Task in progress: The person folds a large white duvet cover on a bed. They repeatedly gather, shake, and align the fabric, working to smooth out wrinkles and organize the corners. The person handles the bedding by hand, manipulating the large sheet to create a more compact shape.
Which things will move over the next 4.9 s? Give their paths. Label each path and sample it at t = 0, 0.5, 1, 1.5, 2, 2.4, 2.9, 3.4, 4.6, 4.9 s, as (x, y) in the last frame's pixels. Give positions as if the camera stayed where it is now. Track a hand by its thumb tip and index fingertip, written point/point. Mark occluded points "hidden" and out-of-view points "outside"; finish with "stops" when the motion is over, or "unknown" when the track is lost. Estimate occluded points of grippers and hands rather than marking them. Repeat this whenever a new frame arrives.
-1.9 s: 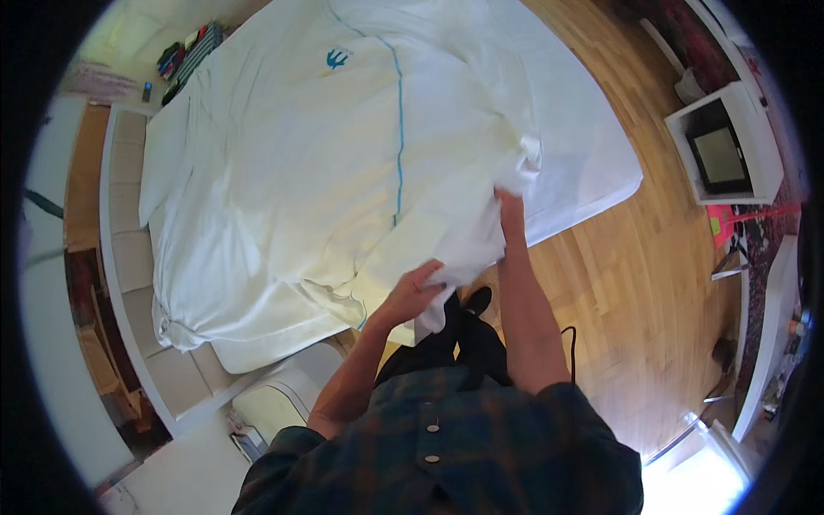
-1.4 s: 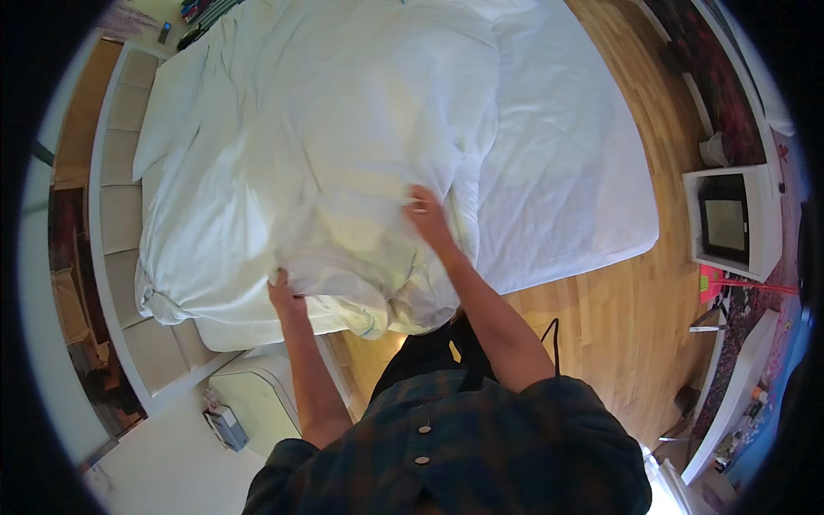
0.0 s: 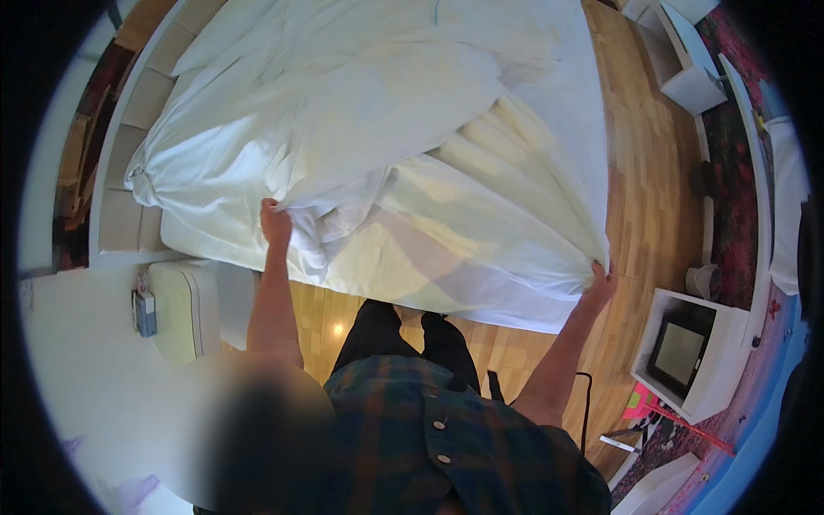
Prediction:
white duvet cover with blue stripe: (335, 109) (333, 104) (320, 115) (320, 115) (299, 102) (290, 106) (316, 113) stops
white quilted duvet insert: (483, 212) (476, 213) (475, 215) (464, 214) (433, 193) (433, 193) (425, 183) (455, 205) (435, 259) (424, 270)
left hand: (279, 211)/(275, 204) (313, 251)/(299, 235) (391, 271)/(381, 246) (353, 197)/(325, 161) (276, 139)/(273, 125) (231, 134)/(224, 123) (336, 177)/(338, 167) (339, 177)/(320, 165) (439, 401)/(444, 380) (466, 428)/(466, 415)
right hand: (596, 262)/(605, 255) (537, 274)/(561, 277) (520, 277)/(540, 270) (504, 282)/(535, 268) (401, 216)/(409, 186) (376, 158)/(390, 125) (385, 195)/(391, 193) (532, 311)/(542, 297) (461, 323)/(458, 293) (406, 274)/(416, 251)

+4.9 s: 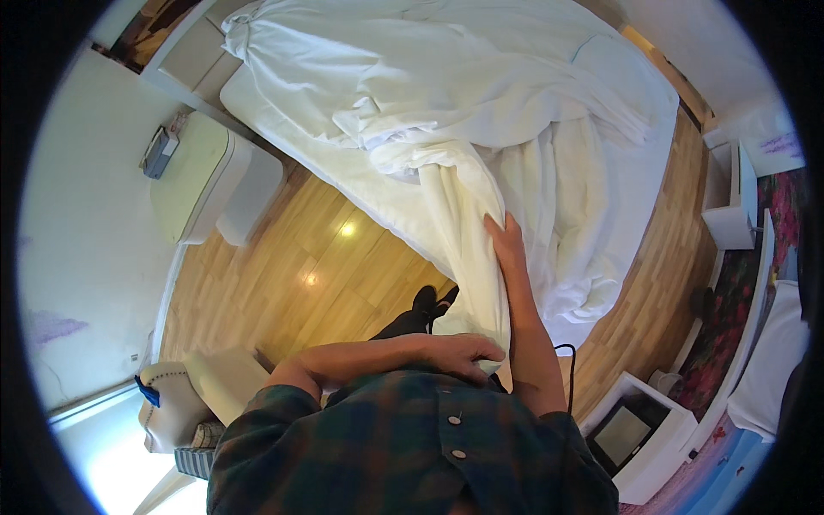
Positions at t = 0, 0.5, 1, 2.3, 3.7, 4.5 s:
white quilted duvet insert: (502, 225) (529, 246) (588, 279) (535, 233) (628, 288) (703, 287)
left hand: (488, 379)/(491, 366) (500, 277)/(515, 275) (527, 250)/(518, 238) (559, 307)/(530, 266) (631, 312)/(620, 296) (743, 327)/(733, 308)
right hand: (484, 221)/(493, 211) (609, 318)/(622, 295) (658, 360)/(663, 338) (558, 267)/(562, 244) (707, 351)/(703, 334) (747, 331)/(742, 313)

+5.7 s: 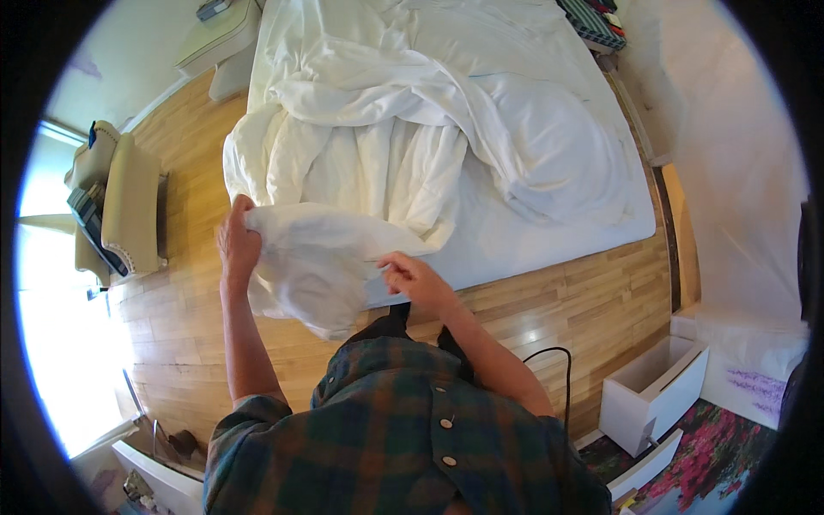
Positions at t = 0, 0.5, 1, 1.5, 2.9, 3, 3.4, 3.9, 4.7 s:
white duvet cover with blue stripe: (438, 84) (438, 84) (438, 84) (477, 93) (517, 57) stops
white quilted duvet insert: (341, 200) (342, 199) (342, 199) (345, 207) (437, 182) (440, 180) (452, 159) (472, 155) (460, 178)
left hand: (246, 232)/(252, 210) (421, 239)/(421, 218) (449, 216)/(445, 186) (426, 207)/(422, 192) (493, 283)/(501, 283) (482, 298)/(490, 298) (368, 281)/(375, 271) (458, 254)/(454, 225) (470, 188)/(459, 173)
right hand: (387, 276)/(380, 269) (486, 236)/(480, 239) (530, 197)/(518, 207) (554, 176)/(550, 177) (505, 207)/(530, 189) (515, 194)/(534, 182) (630, 152)/(616, 148) (618, 87)/(612, 80) (556, 203)/(559, 202)

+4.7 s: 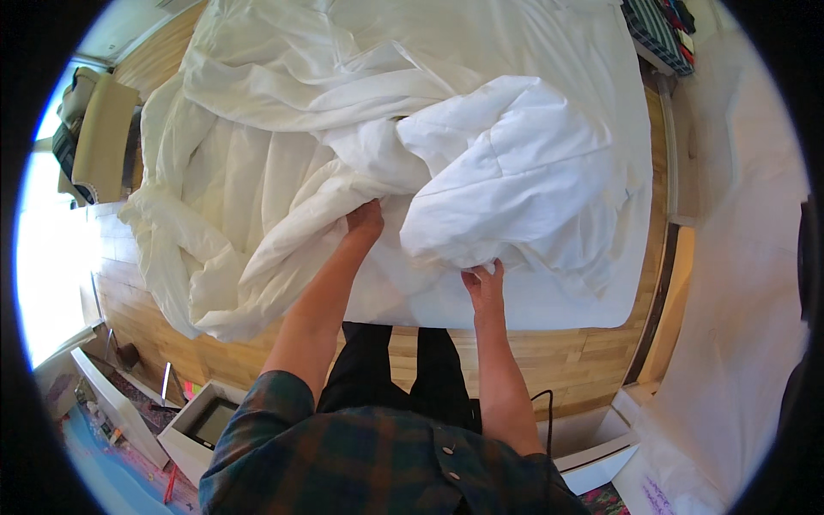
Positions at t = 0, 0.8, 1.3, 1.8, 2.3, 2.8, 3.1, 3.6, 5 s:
white quilted duvet insert: (348, 193) (356, 265) (372, 307) (385, 264) (443, 344) (570, 312) (604, 363) (593, 427) (660, 317)
left hand: (378, 201)/(368, 179) (425, 420)/(438, 424) (383, 505)/(371, 500) (255, 319)/(257, 306) (545, 335)/(534, 275) (582, 356)/(587, 341) (616, 418)/(621, 407) (612, 447)/(617, 439) (637, 289)/(634, 270)
right hand: (475, 261)/(492, 255) (571, 230)/(579, 220) (501, 259)/(530, 257) (543, 298)/(536, 296) (521, 378)/(528, 345) (580, 353)/(560, 345) (615, 288)/(589, 283) (633, 292)/(615, 287) (646, 337)/(641, 334)

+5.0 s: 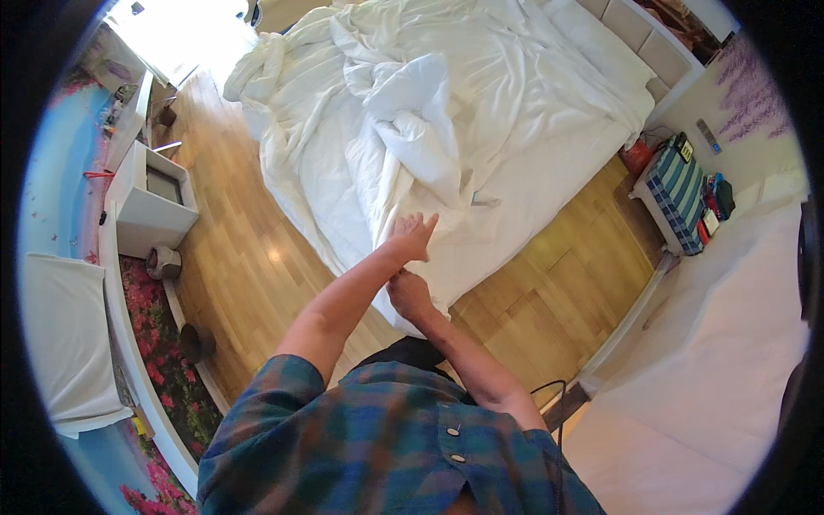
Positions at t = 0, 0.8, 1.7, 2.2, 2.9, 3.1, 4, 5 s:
white duvet cover with blue stripe: (515, 84) (515, 84) (515, 84) (515, 84) (515, 84) (515, 84) (515, 84) (493, 58)
white quilted duvet insert: (360, 148) (352, 147) (384, 123) (377, 153) (367, 146) (365, 153) (370, 150) (397, 109)
left hand: (421, 246)/(426, 220) (397, 313)/(413, 305) (375, 216)/(348, 208) (423, 223)/(420, 197) (357, 220)/(368, 202) (337, 258)/(348, 245) (400, 165)/(397, 159) (416, 135)/(402, 135)
right hand: (389, 279)/(387, 271) (462, 131)/(445, 147) (433, 218)/(421, 221) (390, 294)/(380, 296) (449, 133)/(433, 139) (434, 114)/(428, 114) (434, 171)/(426, 159) (440, 129)/(453, 131)

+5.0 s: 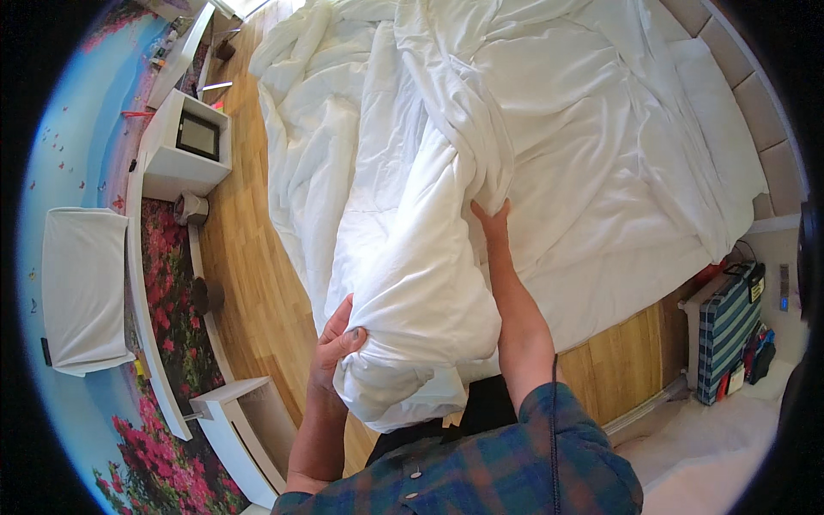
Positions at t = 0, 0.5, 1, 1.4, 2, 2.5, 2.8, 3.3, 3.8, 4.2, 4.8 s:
white duvet cover with blue stripe: (579, 129) (573, 136) (580, 146) (593, 182) (645, 388) (769, 338) (784, 344) (768, 322) (764, 311) (755, 280) (740, 268)
white quilted duvet insert: (380, 225) (371, 214) (370, 230) (378, 241) (391, 243) stops
left hand: (360, 333)/(362, 290) (331, 302)/(330, 287) (324, 300)/(331, 297) (312, 284)/(324, 279) (517, 345)/(509, 324) (676, 288)/(682, 272) (758, 267)/(754, 255) (654, 216)/(648, 192) (628, 368)/(629, 345) (640, 366)/(640, 347) (553, 312)/(542, 285)
right hand: (474, 201)/(496, 197) (650, 166)/(635, 153) (650, 182)/(637, 174) (557, 316)/(566, 306) (504, 357)/(495, 327) (636, 335)/(638, 284) (725, 345)/(705, 316) (696, 316)/(694, 311) (630, 281)/(618, 283) (640, 268)/(630, 268) (588, 304)/(572, 278)

